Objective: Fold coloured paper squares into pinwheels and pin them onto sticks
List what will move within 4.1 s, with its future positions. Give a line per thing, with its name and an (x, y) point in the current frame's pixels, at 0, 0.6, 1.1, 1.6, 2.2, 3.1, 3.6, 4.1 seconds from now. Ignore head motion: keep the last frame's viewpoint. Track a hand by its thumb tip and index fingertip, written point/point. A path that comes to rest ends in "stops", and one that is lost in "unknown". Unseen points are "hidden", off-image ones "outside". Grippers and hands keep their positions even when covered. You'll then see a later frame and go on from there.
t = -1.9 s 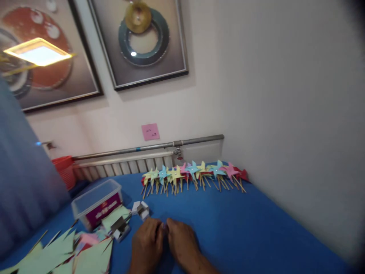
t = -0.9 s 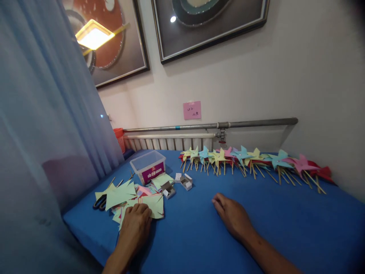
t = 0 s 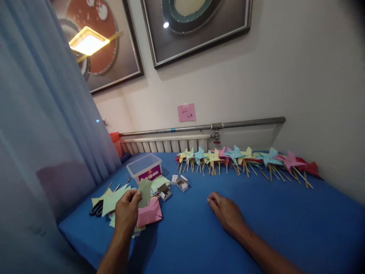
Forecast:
light green paper square (pinwheel): (144, 193) (206, 185) (211, 184) (214, 194) (213, 196) (218, 199) (218, 200) (215, 200)
left hand: (142, 190)/(142, 193) (200, 176)/(197, 181) (213, 195)/(218, 202) (204, 185)/(201, 184) (207, 186)/(204, 187) (207, 191)/(209, 196) (208, 192)/(210, 198) (212, 195)/(209, 193)
right hand: (209, 198)/(209, 204) (219, 186)/(213, 189) (215, 189)/(210, 189) (218, 187)/(213, 185) (215, 188)/(209, 188) (215, 189)/(211, 192) (213, 193)/(211, 192) unknown

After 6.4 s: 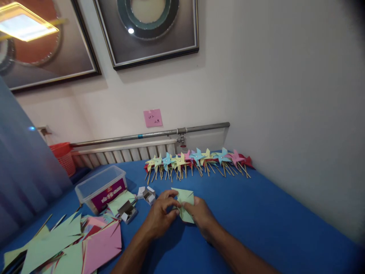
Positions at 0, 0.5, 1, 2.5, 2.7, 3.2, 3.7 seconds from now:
light green paper square (pinwheel): (185, 204) (185, 204) (184, 203) (172, 202) (174, 204) (177, 201) (179, 200)
left hand: (176, 211)/(181, 209) (177, 210)/(182, 210) (176, 205)/(180, 207) (173, 204)/(168, 205) (175, 203)/(170, 206) (177, 203)/(172, 205) (179, 201)/(175, 205)

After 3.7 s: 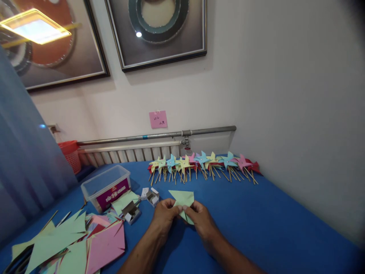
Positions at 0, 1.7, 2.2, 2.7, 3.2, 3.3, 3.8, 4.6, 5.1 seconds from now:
light green paper square (pinwheel): (183, 203) (184, 211) (183, 212) (184, 209) stops
left hand: (184, 205)/(179, 208) (188, 207)/(179, 211) (187, 208)/(180, 212) (185, 207)/(179, 209) (182, 207)/(178, 209) (183, 206)/(179, 209) (184, 203)/(178, 209) (184, 205)/(180, 206) (132, 210)/(134, 213)
right hand: (181, 205)/(181, 205) (183, 201)/(184, 194) (181, 206)/(180, 204) (181, 204)/(183, 197) (180, 203)/(181, 208) stops

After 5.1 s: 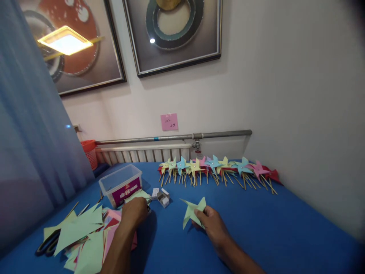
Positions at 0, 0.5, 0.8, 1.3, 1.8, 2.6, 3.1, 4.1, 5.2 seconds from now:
small metal pin: hidden hidden hidden hidden (176, 205) (187, 210) (193, 211) (191, 212) hidden
left hand: (143, 208)/(145, 211) (150, 209)/(152, 211) (150, 206)/(151, 210) (150, 202)/(153, 203) (175, 202)/(173, 206) (188, 211)/(189, 211) (192, 210)/(193, 211) (193, 208)/(191, 210) (193, 209)/(188, 214)
right hand: (192, 207)/(192, 210) (192, 207)/(192, 210) (192, 208)/(192, 211) (193, 208)/(193, 211) (193, 206)/(192, 208) (193, 206)/(192, 207) (193, 205)/(191, 203) (191, 207)/(189, 205) (190, 207)/(187, 206)

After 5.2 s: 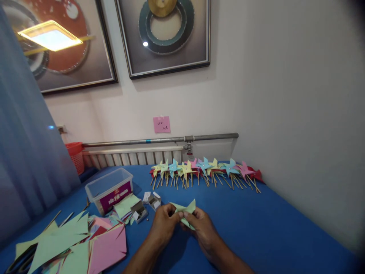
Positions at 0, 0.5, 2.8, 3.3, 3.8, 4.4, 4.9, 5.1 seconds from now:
light green paper square (pinwheel): (185, 212) (185, 213) (185, 212) (183, 213) (188, 206) (186, 203) (183, 205) (183, 206)
thin wooden stick: hidden hidden hidden hidden (163, 202) (173, 212) stops
left hand: (185, 212)/(180, 217) (184, 211)/(177, 217) (121, 170)/(117, 171) unknown
right hand: (181, 209)/(179, 209) (180, 210)/(180, 209) (181, 209)/(184, 210) (181, 209)/(183, 210) (185, 203)/(189, 205) (182, 202)/(187, 204) (181, 202)/(184, 203) (181, 203)/(183, 203)

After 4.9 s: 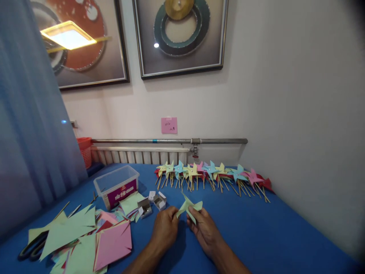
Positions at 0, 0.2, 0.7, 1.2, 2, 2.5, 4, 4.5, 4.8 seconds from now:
light green paper square (pinwheel): (189, 208) (189, 208) (190, 208) (189, 208) (189, 209) (190, 209) (227, 171) (235, 175) (235, 175)
thin wooden stick: (177, 215) (177, 216) (178, 217) (177, 217) (177, 216) (180, 217) (225, 180) (237, 186) (237, 186)
left hand: (178, 212)/(181, 221) (178, 213)/(180, 222) (180, 213)/(180, 223) (179, 214)/(178, 223) (178, 213)/(180, 222) (178, 216)/(182, 222) (226, 182)/(225, 183) unknown

